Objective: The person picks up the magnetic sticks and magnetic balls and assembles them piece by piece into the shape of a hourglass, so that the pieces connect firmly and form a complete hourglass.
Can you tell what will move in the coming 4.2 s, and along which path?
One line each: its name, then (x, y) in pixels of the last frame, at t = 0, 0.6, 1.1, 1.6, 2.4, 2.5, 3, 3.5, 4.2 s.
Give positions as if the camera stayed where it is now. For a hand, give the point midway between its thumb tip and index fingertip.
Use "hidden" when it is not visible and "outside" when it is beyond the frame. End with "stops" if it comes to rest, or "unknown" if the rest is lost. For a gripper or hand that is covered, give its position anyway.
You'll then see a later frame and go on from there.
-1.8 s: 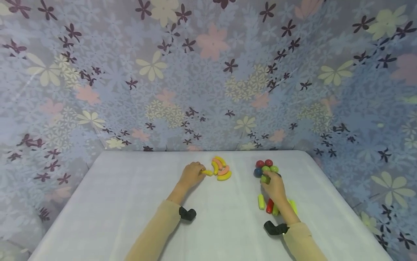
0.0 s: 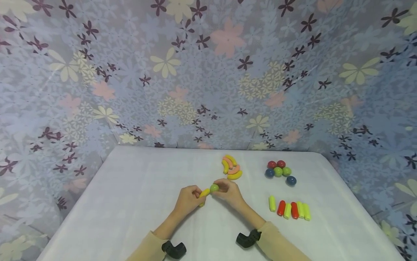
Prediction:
yellow curved magnetic stick: (204, 194) (204, 211) (204, 211) (204, 211) (204, 208) stops
green magnetic ball: (214, 188) (208, 192) (209, 194) (209, 193) (206, 191) (205, 191) (205, 190) (203, 190) (200, 191)
yellow curved magnetic stick: (236, 176) (236, 176) (236, 176) (232, 178) (223, 180) (221, 181) (217, 187) (215, 187) (211, 186)
right hand: (219, 187) (217, 191) (236, 175) (239, 177) (231, 178) (229, 179) (224, 183) (223, 184) (250, 181)

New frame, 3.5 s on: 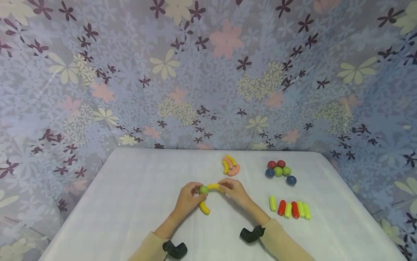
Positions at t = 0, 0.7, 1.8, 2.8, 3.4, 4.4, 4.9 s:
yellow curved magnetic stick: (203, 207) (206, 207) (210, 209) (210, 208) (208, 208) (217, 208) (217, 209)
green magnetic ball: (204, 190) (201, 191) (200, 194) (202, 194) hidden (204, 203) (203, 204)
yellow curved magnetic stick: (216, 187) (211, 186) (209, 187) (211, 186) (211, 186) (204, 186) (203, 189)
dark blue magnetic ball: (291, 180) (291, 180) (291, 180) (228, 183) (224, 184) (213, 182) (211, 183)
left hand: (211, 190) (210, 190) (211, 191) (213, 191) (213, 186) (213, 183) (216, 179)
right hand: (224, 184) (250, 181) (294, 178) (231, 182) (227, 183) (219, 180) (231, 172)

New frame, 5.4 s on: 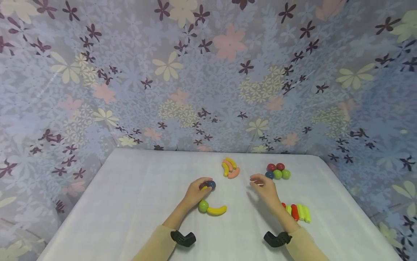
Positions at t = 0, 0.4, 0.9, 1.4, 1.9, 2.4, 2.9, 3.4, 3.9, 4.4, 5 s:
green magnetic ball: (203, 207) (203, 207) (203, 207) (203, 207) (203, 207) (203, 207) (204, 212) (205, 213) (207, 219) (207, 216) (208, 215)
yellow curved magnetic stick: (204, 190) (204, 189) (204, 189) (204, 190) (204, 191) (204, 191) (203, 194) (201, 206) stops
dark blue magnetic ball: (211, 185) (211, 186) (211, 185) (211, 185) (211, 187) (210, 186) (208, 188) (207, 188) (203, 191) (201, 188) (199, 187)
pink curved magnetic stick: (235, 173) (235, 173) (235, 173) (233, 175) (236, 179) (224, 183) (222, 186) (220, 187) (216, 189) (212, 185) (211, 184)
dark blue magnetic ball: (269, 175) (269, 175) (269, 175) (269, 175) (269, 175) (269, 175) (269, 175) (269, 175) (270, 174) (271, 178) (238, 183)
right hand: (255, 179) (275, 187) (251, 176) (235, 172) (243, 179) (231, 182) (227, 184) (249, 172) (270, 170) (274, 175) (241, 181)

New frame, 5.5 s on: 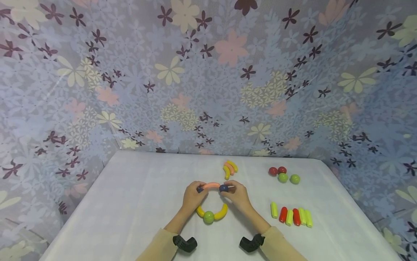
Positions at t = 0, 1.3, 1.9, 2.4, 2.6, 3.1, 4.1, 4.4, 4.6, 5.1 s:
yellow curved magnetic stick: (222, 213) (225, 210) (230, 202) (231, 200) (231, 200) (235, 195) stops
green magnetic ball: (208, 217) (214, 218) (223, 213) (225, 212) (226, 211) (234, 208) stops
yellow curved magnetic stick: (200, 211) (202, 212) (209, 211) (211, 211) (211, 211) (220, 211) stops
dark blue magnetic ball: (199, 189) (200, 189) (205, 199) (206, 198) (206, 198) (209, 201) stops
lime straight magnetic stick: (274, 210) (274, 210) (274, 210) (274, 210) (274, 210) (274, 210) (274, 210) (272, 210) (271, 209) (262, 196)
right hand: (228, 188) (229, 200) (234, 196) (234, 193) (234, 190) (234, 187) (279, 198) (275, 201) (272, 202) (264, 189)

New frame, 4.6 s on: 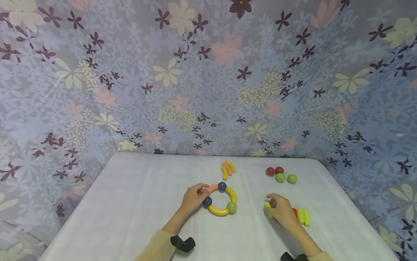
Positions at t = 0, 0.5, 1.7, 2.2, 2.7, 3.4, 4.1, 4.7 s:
lime straight magnetic stick: (268, 209) (260, 195) (222, 178) stops
red straight magnetic stick: (280, 215) (280, 215) (280, 215) (280, 215) (280, 215) (273, 206) (240, 197) (236, 197)
right hand: (270, 202) (262, 188) (226, 175) (246, 182) (280, 199) (275, 202) (243, 194) (238, 198)

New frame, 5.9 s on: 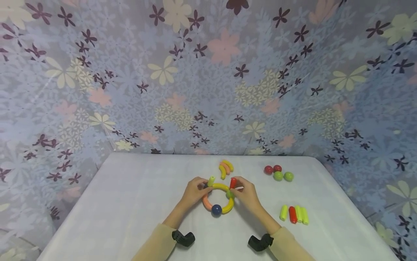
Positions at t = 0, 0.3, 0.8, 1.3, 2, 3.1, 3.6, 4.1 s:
lime straight magnetic stick: (283, 212) (283, 212) (283, 212) (283, 212) (276, 207) (225, 203) stops
right hand: (236, 183) (234, 181) (240, 180) (282, 199) (280, 202) (228, 202) (247, 189) (285, 169)

